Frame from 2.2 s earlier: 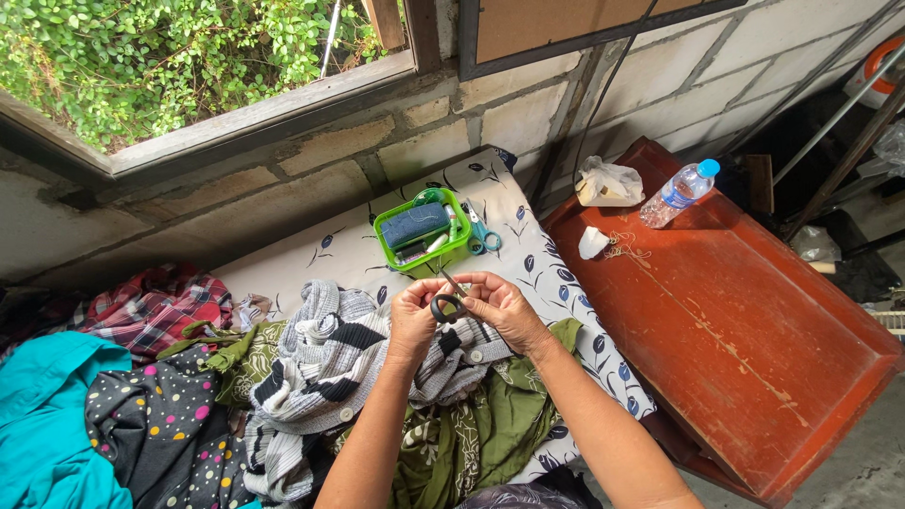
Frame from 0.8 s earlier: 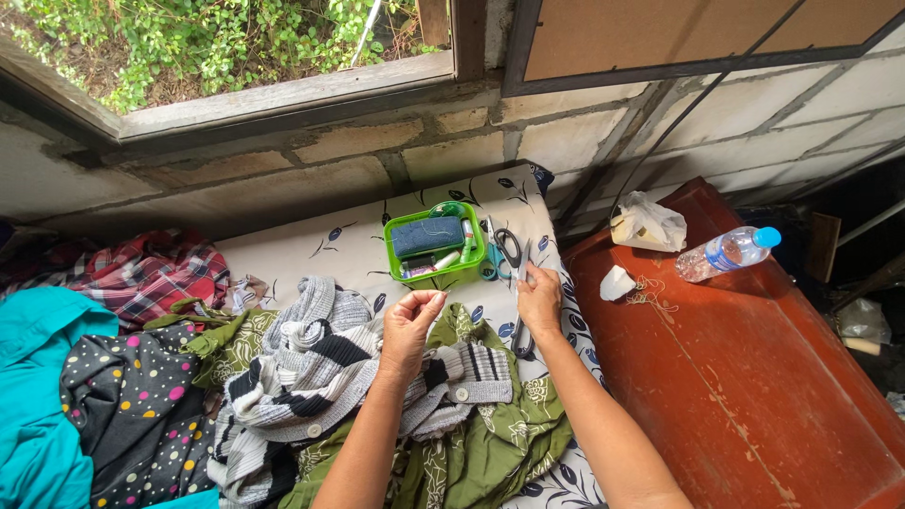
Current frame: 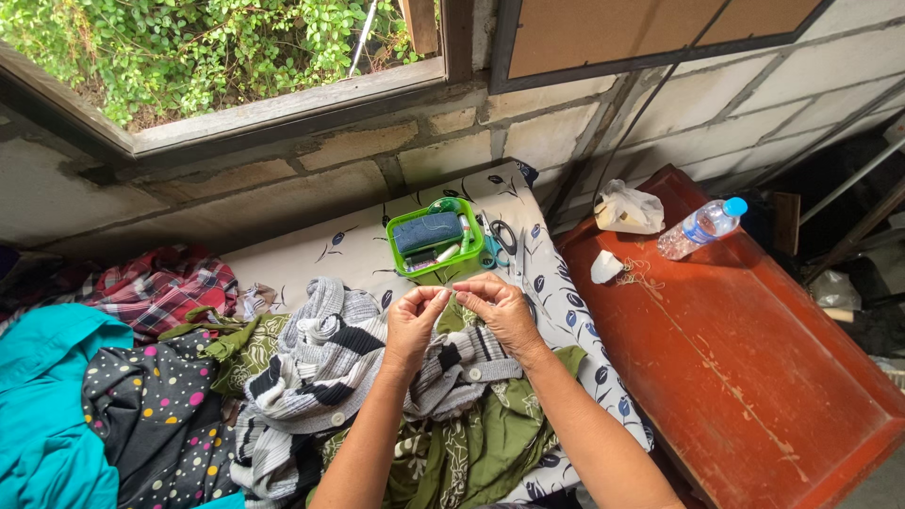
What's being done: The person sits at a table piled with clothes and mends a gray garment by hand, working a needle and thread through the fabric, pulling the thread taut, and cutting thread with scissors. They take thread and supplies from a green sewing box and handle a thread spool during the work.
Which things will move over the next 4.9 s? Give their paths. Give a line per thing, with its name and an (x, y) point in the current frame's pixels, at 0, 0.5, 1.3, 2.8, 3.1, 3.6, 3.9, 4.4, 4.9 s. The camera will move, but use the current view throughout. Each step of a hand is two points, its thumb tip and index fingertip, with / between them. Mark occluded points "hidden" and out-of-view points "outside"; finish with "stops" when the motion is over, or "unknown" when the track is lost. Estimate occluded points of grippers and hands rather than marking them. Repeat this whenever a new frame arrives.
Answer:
sewing needle with white thread: (451, 288) (456, 293) (381, 307) (399, 312) (407, 308) (424, 315) stops
left hand: (444, 294)/(446, 292) (443, 305)/(439, 305) (371, 314)/(377, 311) (386, 310)/(392, 311) (388, 313)/(394, 298) (417, 322)/(418, 315) (417, 320)/(419, 315) (405, 311)/(412, 310) (420, 318)/(420, 311)
right hand: (460, 297)/(455, 290) (473, 285)/(474, 287) (403, 334)/(396, 288) (414, 318)/(414, 318) (432, 312)/(431, 310) (430, 323)/(432, 322) stops

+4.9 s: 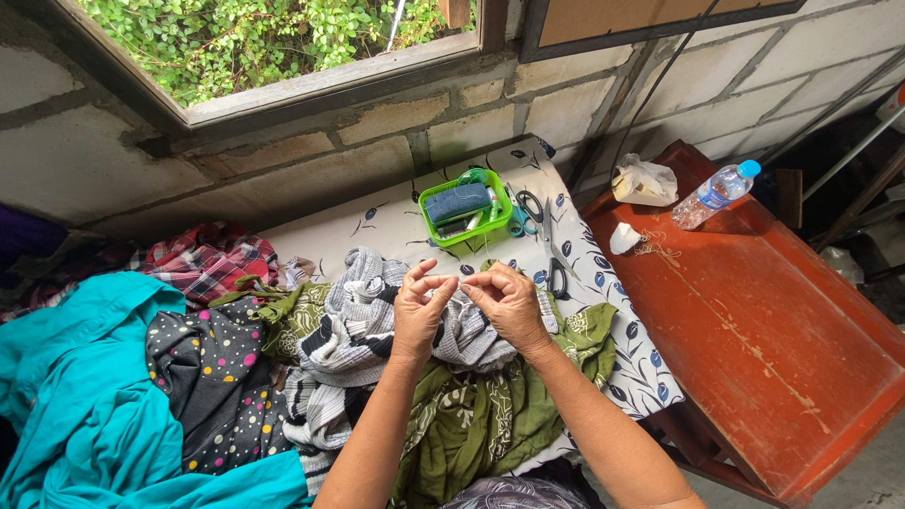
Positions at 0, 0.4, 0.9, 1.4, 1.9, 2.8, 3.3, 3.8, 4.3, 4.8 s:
sewing needle with white thread: (460, 280) (460, 280) (462, 280) (463, 278) (468, 277) (457, 234) (451, 231) (454, 234) (454, 244) (450, 296)
left hand: (454, 284)/(453, 279) (456, 286)/(455, 283) (455, 286)/(455, 280) (453, 281)/(457, 277) (463, 280)/(461, 281) (444, 234)/(432, 227) (440, 228)/(435, 225) (441, 233)/(438, 232) (438, 246)/(432, 242) (439, 305)/(434, 300)
right hand: (464, 289)/(468, 286) (464, 290)/(466, 284) (469, 289)/(470, 283) (470, 288)/(471, 283) (474, 283)/(474, 277) (474, 237)/(476, 235) (470, 242)/(470, 242) (472, 241)/(473, 240) (473, 245)/(475, 244) (461, 295)/(465, 289)

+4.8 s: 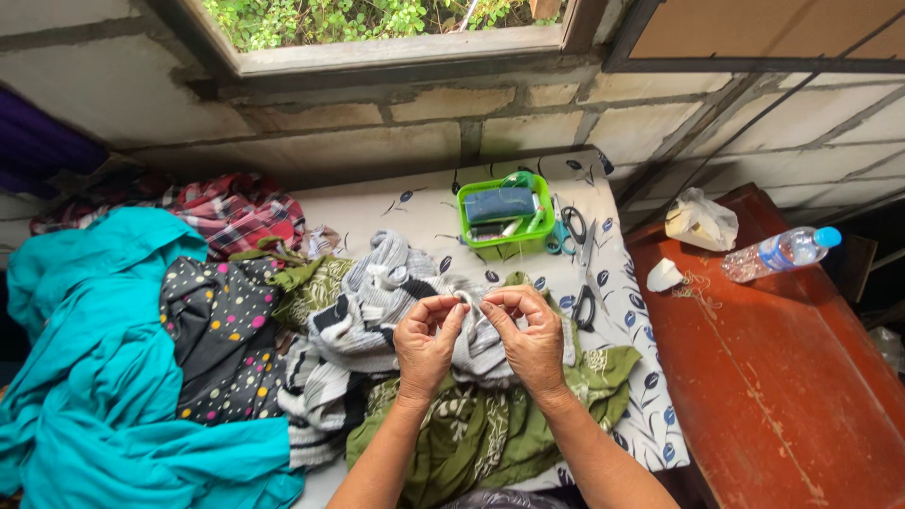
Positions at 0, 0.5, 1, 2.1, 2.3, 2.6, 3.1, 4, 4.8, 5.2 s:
sewing needle with white thread: (472, 304) (453, 340) (450, 338) (441, 340) (441, 340) (441, 340) (453, 338) (455, 341) stops
left hand: (458, 309)/(455, 302) (448, 345)/(445, 336) (451, 349)/(450, 340) (443, 351)/(439, 341) (444, 350)/(440, 341) (444, 351)/(440, 341) (434, 349)/(443, 339) (443, 339)/(446, 340) (449, 341)/(456, 339) (452, 341)/(456, 340)
right hand: (484, 307)/(489, 302) (460, 345)/(465, 343) (455, 344)/(458, 342) (446, 346)/(447, 342) (446, 345)/(447, 342) (446, 345)/(448, 342) (460, 344)/(467, 340) (461, 353)/(466, 348) stops

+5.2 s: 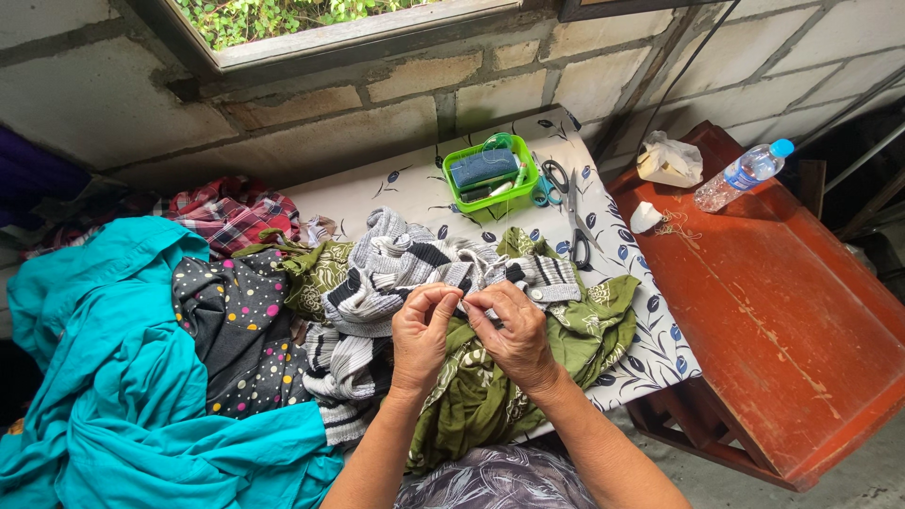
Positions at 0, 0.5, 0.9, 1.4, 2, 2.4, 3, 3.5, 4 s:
right hand: (467, 307)/(472, 299) (481, 293)/(483, 290) (479, 289)/(483, 288) (460, 293)/(464, 288) (456, 295)/(461, 291) (456, 295)/(460, 293) (456, 295)/(460, 293) (456, 295)/(459, 291) (463, 292)/(467, 291)

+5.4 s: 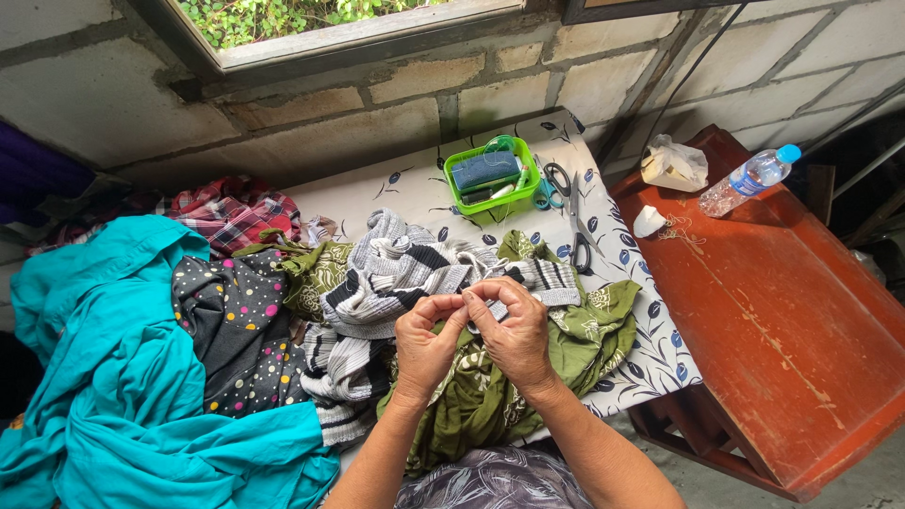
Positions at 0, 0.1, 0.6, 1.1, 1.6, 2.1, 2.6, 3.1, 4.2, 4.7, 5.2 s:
sewing needle with white thread: (464, 293) (464, 293) (465, 294) (464, 294) (461, 293) (460, 292) (455, 292) (470, 292) (576, 263) (578, 252) (575, 226)
left hand: (467, 308)/(466, 300) (467, 307)/(466, 300) (469, 309)/(465, 301) (470, 310)/(465, 301) (457, 304)/(454, 296) (457, 299)/(453, 287) (451, 287)/(447, 284) (400, 271)/(404, 271) (430, 276)/(419, 254) (509, 277)/(516, 286) (505, 274)/(496, 252)
right hand: (468, 295)/(473, 295) (469, 295)/(473, 294) (469, 295)/(473, 295) (470, 296)/(471, 292) (468, 295)/(469, 294) (466, 296)/(466, 295) (462, 297)/(465, 295) (476, 299)/(482, 295) (581, 265)/(588, 264) (584, 254)/(591, 252) (579, 227)/(587, 225)

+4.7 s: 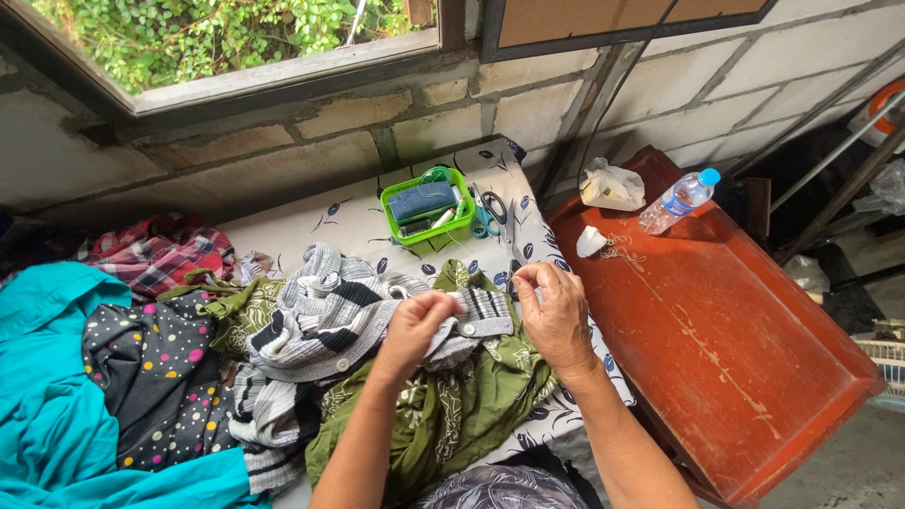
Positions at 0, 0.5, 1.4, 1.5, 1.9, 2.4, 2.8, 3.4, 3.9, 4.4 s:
white thread spool: (443, 219) (443, 219) (443, 219) (457, 224) (474, 254) (464, 270) (464, 270) (464, 270) (464, 270) (452, 275)
sewing needle with white thread: (511, 279) (507, 253) (503, 247) (504, 247) (502, 250) (498, 262) (495, 271) (486, 273) (431, 273) (400, 274)
left hand: (450, 302)/(459, 311) (446, 299)/(438, 277) (301, 266)/(314, 272) (288, 267)/(302, 275) (268, 274)/(285, 280) (317, 292)/(305, 280) (468, 274)/(465, 254) (480, 278)/(476, 274) (401, 272)/(405, 270) (395, 271)/(400, 275)
right hand: (516, 280)/(522, 278) (511, 253)/(518, 252) (508, 249)/(513, 247) (509, 248)/(516, 247) (506, 250)/(513, 248) (502, 263)/(508, 262) (499, 273)/(504, 269) (492, 275)/(497, 271) (477, 267)/(478, 259) (440, 274)/(450, 270)

